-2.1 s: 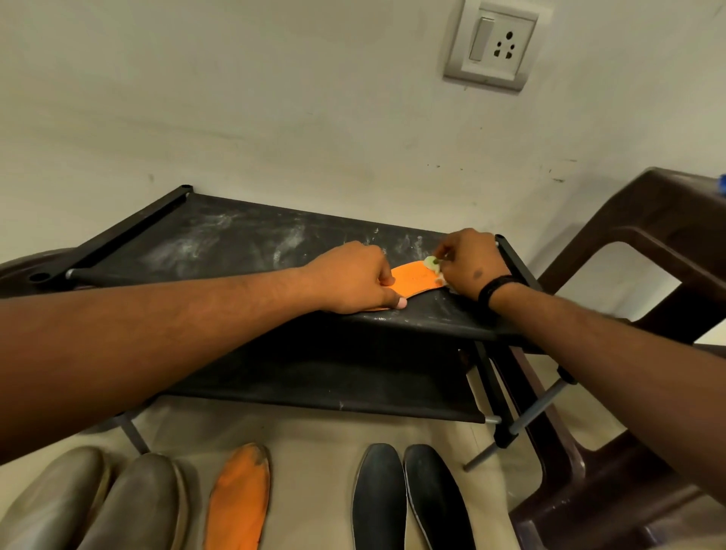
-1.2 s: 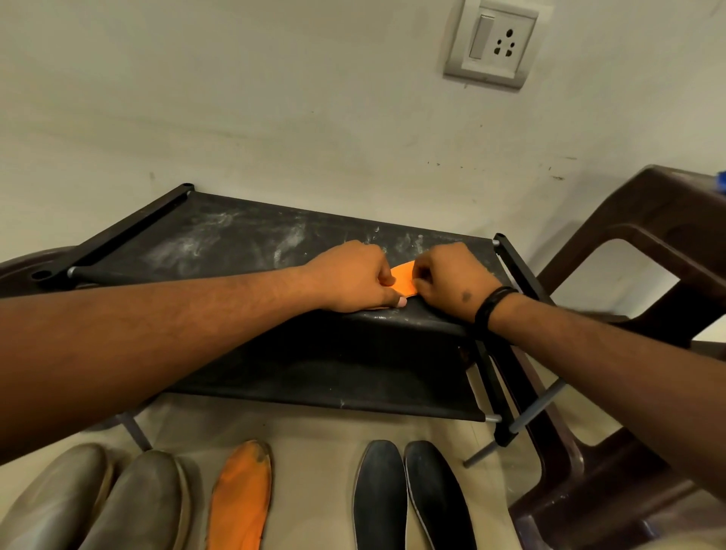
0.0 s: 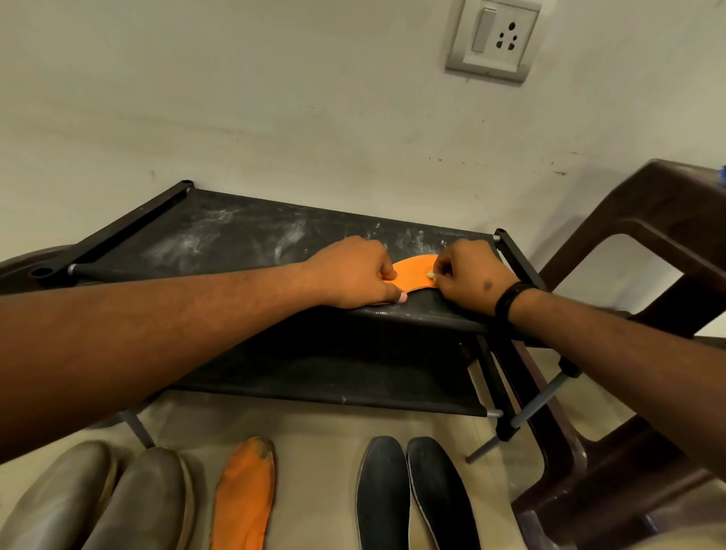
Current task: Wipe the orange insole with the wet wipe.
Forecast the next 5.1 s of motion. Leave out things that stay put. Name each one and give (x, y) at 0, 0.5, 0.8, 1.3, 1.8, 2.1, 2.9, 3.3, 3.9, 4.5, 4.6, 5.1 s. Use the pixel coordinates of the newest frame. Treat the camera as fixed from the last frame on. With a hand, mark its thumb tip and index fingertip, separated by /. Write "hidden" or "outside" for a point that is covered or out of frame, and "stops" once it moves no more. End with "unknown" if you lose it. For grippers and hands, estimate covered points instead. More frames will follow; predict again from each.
orange insole: (408, 273) (408, 272) (403, 274) (408, 274) (393, 275) (391, 274) (403, 273) (390, 276) (397, 277) (404, 274) (405, 274) (393, 275)
crumpled white wet wipe: (432, 276) (427, 271) (426, 282) (435, 263) (404, 282) (399, 283) (437, 261) (400, 270) (412, 268) (427, 282) (439, 276) (403, 282)
left hand: (405, 294)/(390, 277) (407, 294)/(396, 272) (412, 294)/(379, 289) (410, 297)/(372, 285) (404, 296)/(364, 287) (405, 294)/(363, 287) (405, 294)/(369, 279) (401, 292)/(363, 284) stops
right hand: (436, 271)/(439, 281) (441, 269)/(441, 277) (428, 274)/(428, 282) (435, 267)/(436, 277) (416, 281)/(414, 290) (418, 277)/(413, 283) (435, 265)/(434, 273) (411, 272)/(407, 280) (418, 272)/(416, 279) (435, 279)/(433, 285) (441, 272)/(439, 277) (412, 280)/(407, 285)

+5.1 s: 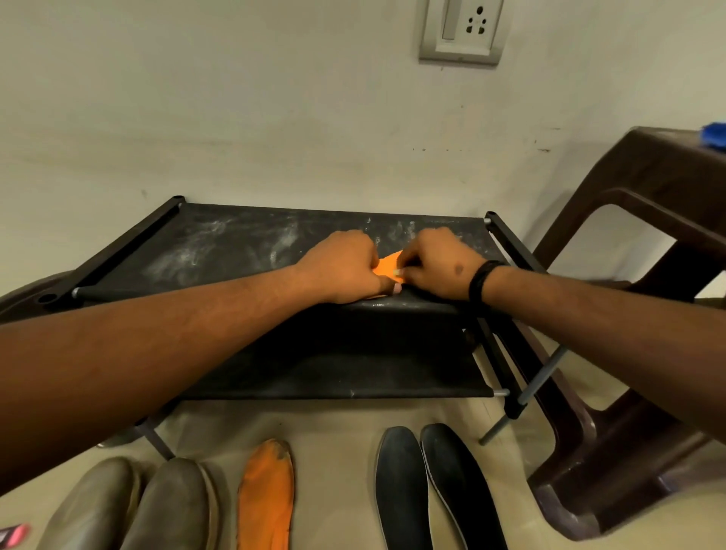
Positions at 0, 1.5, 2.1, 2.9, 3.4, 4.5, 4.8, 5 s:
orange insole: (387, 268) (394, 267) (381, 274) (420, 247) (406, 264) (389, 269) (450, 245) (390, 274)
crumpled white wet wipe: (398, 273) (412, 266) (446, 220) (453, 227) (449, 268) (400, 276) (371, 279) (398, 262)
left hand: (397, 286)/(355, 281) (399, 286)/(368, 280) (414, 252)/(400, 247) (395, 236)/(390, 249) (368, 268)/(361, 248) (386, 288)/(378, 274) (384, 289)/(362, 281) (384, 288)/(362, 279)
right hand: (407, 271)/(402, 276) (414, 266)/(416, 271) (437, 202)/(434, 213) (440, 205)/(440, 212) (438, 251)/(442, 256) (408, 270)/(407, 278) (391, 269)/(387, 276) (401, 261)/(396, 268)

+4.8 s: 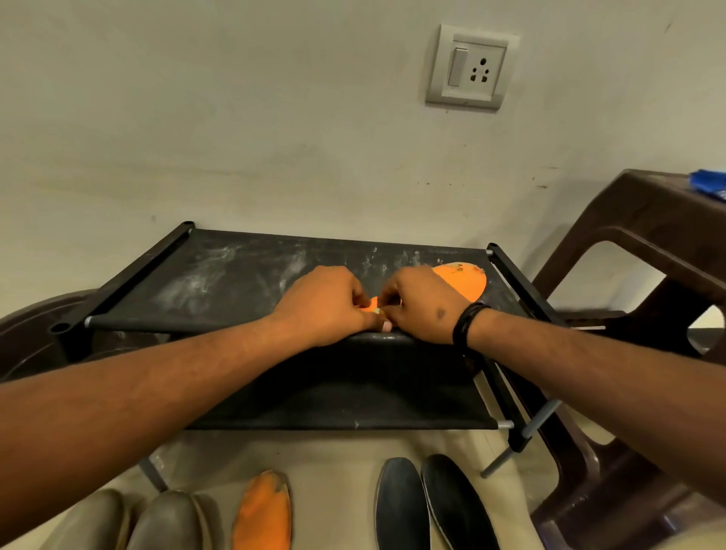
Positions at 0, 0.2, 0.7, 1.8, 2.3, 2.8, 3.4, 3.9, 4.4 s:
orange insole: (456, 279) (397, 306) (455, 279) (385, 306) (407, 305) (401, 297) (424, 291) (434, 294) (430, 294)
crumpled white wet wipe: (378, 310) (404, 293) (373, 308) (389, 308) (418, 292) (394, 317) (439, 315) (479, 313) (456, 326)
left hand: (392, 322)/(368, 311) (392, 321)/(369, 310) (390, 320)/(360, 322) (389, 317)/(374, 316) (391, 318)/(375, 317) (392, 316)/(364, 324) (409, 314)/(402, 302) (406, 310)/(416, 303) (411, 310)/(413, 303)
right hand: (398, 300)/(393, 307) (407, 293)/(402, 299) (391, 308)/(376, 307) (403, 303)/(394, 304) (424, 292)/(411, 291) (421, 309)/(403, 312) (446, 311)/(420, 307) (470, 296)/(447, 299) (459, 307)/(435, 307)

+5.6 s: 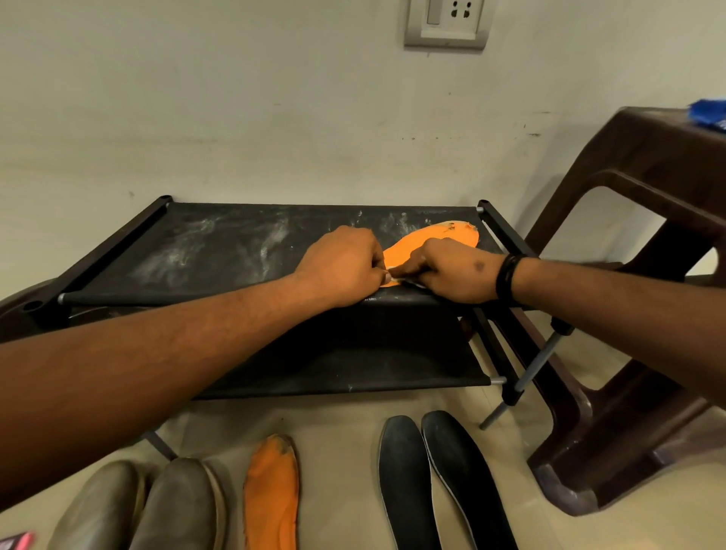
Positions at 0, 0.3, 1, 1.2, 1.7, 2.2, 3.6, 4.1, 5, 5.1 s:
orange insole: (406, 248) (405, 248) (411, 259) (400, 267) (400, 267) (403, 261) (416, 254) (414, 254) (398, 254) (408, 257)
crumpled white wet wipe: (417, 285) (402, 271) (447, 268) (445, 268) (440, 268) (436, 268) (483, 278) (479, 273) (429, 277) (457, 270)
right hand: (425, 265)/(397, 265) (422, 265)/(396, 263) (436, 251)/(413, 248) (433, 253)/(413, 259) (422, 261)/(418, 271) (430, 263)/(403, 259) (454, 261)/(434, 267) (456, 256)/(437, 256) (425, 252)/(411, 255) (432, 247)/(415, 247)

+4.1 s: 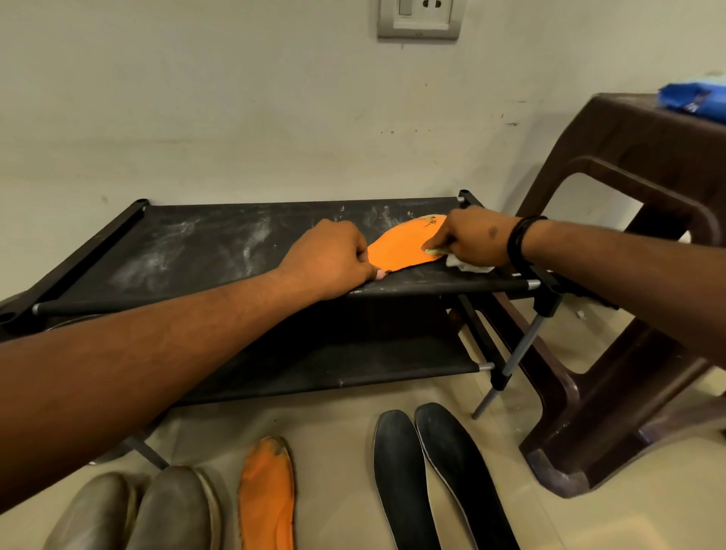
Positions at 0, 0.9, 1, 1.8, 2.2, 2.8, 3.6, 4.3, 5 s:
orange insole: (397, 247) (381, 249) (390, 251) (387, 254) (383, 253) (377, 256) (383, 258) (378, 253) (377, 260)
crumpled white wet wipe: (463, 264) (413, 270) (441, 262) (437, 270) (432, 265) (456, 237) (399, 257) (418, 279) (426, 278)
left hand: (383, 271)/(360, 277) (382, 272)/(359, 278) (383, 273)/(358, 279) (382, 274)/(358, 279) (382, 274)/(362, 244) (365, 246)/(356, 252) (377, 269)/(378, 263) (377, 271)/(379, 263) (375, 270)/(365, 271)
right hand: (439, 248)/(420, 249) (408, 245)/(394, 249) (415, 240)/(398, 241) (408, 246)/(395, 253) (407, 230)/(385, 228) (461, 226)/(438, 218) (403, 252)/(431, 268) (399, 257)/(402, 260) (393, 255)/(395, 257)

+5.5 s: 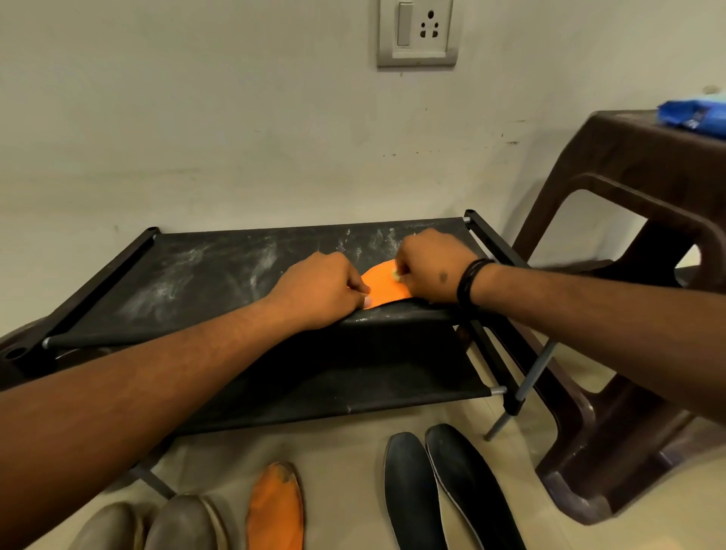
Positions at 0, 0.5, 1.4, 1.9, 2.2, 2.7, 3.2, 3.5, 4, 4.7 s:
orange insole: (381, 285) (375, 287) (377, 286) (377, 297) (371, 304) (378, 283) (364, 282) (369, 282) (383, 281) (379, 283)
crumpled white wet wipe: (398, 276) (388, 284) (392, 268) (362, 281) (410, 300) (408, 286) (370, 293) (379, 295) (443, 290) (423, 292)
left hand: (369, 298)/(368, 295) (367, 301)/(345, 311) stops
right hand: (395, 279)/(396, 283) (393, 280)/(403, 287) (394, 270)/(399, 277) (376, 276)/(378, 280) (377, 276)/(381, 281) (402, 261)/(402, 268) (389, 283)/(392, 288) (392, 295)/(399, 301) (415, 271)/(427, 276) (397, 269)/(402, 272)

